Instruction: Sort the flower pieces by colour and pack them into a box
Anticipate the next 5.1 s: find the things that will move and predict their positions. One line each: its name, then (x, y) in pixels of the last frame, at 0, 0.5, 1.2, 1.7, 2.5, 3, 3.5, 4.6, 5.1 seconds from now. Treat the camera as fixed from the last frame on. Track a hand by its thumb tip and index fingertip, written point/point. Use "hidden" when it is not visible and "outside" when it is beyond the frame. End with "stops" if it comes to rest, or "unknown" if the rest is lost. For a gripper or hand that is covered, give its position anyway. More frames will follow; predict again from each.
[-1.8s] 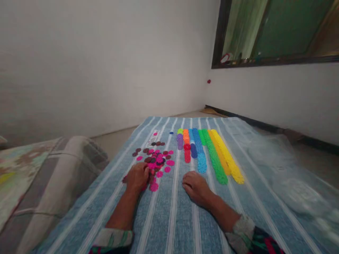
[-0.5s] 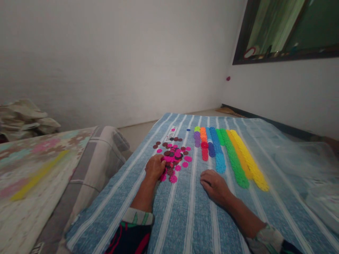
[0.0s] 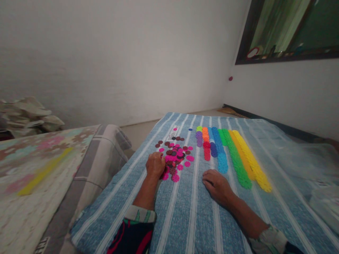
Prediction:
left hand: (162, 157)/(164, 155) (171, 158)/(167, 161) (169, 158)/(168, 161) (168, 158)/(168, 161) (168, 157)/(167, 161) (169, 157)/(168, 159) (164, 156)/(163, 158) (166, 156)/(167, 151) (169, 157)/(171, 156)

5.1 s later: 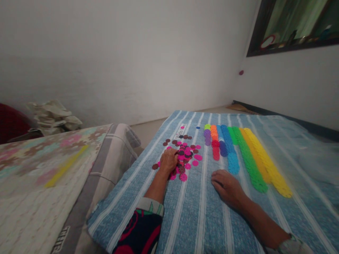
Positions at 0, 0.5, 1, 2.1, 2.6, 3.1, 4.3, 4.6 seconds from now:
right hand: (213, 181)/(211, 184) (213, 181)/(211, 185) (213, 181)/(212, 185) (212, 180)/(211, 184) (209, 173)/(208, 177) stops

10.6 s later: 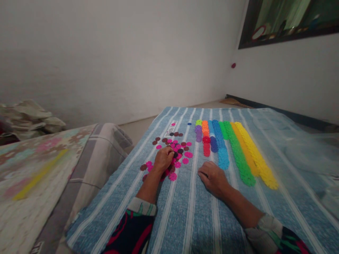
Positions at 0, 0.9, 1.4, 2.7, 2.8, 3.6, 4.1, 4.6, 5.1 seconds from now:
black flower piece: hidden (174, 153) (173, 154) hidden hidden (200, 165) stops
left hand: (172, 153)/(174, 155) (176, 155)/(177, 156) (176, 157)/(177, 157) (202, 168)/(200, 168) (201, 168)/(200, 168) (200, 167)/(200, 169) (178, 157)/(178, 157) (179, 155)/(179, 155) (177, 153)/(177, 154)
right hand: (199, 173)/(199, 177) (199, 172)/(200, 176) (199, 172)/(199, 176) (202, 169)/(199, 170) stops

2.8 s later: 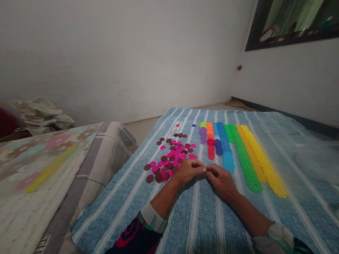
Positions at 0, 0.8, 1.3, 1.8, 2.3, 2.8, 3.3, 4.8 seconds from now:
black flower piece: (185, 152) (185, 152) (185, 152) (185, 152) (185, 152) (185, 152) (185, 151) (205, 165)
left hand: (206, 171)/(205, 171) (205, 169)/(205, 172) (183, 158)/(183, 158) (183, 156)/(184, 157) (181, 154)/(181, 155) (182, 153)/(182, 154) (184, 153)/(186, 154) (203, 168)/(206, 168)
right hand: (207, 172)/(204, 173) (206, 171)/(203, 171) (205, 171)/(204, 174) (205, 171)/(203, 173) (205, 171)/(203, 173) (205, 171)/(203, 173) (204, 171)/(203, 173) (208, 167)/(207, 165)

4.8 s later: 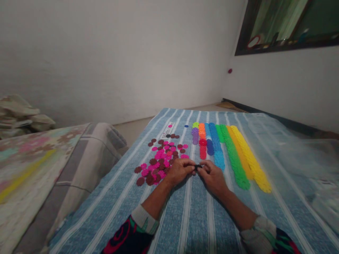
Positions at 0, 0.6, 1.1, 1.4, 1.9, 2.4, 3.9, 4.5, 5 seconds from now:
left hand: (195, 168)/(197, 168) (168, 163)/(168, 164) (162, 170)/(161, 171) (160, 175)/(162, 172) (161, 173)/(163, 172) (160, 172)/(163, 170) (157, 171)/(161, 168) (158, 172)/(162, 171) (159, 166)/(162, 163)
right hand: (199, 168)/(199, 166) (199, 170)/(197, 171) stops

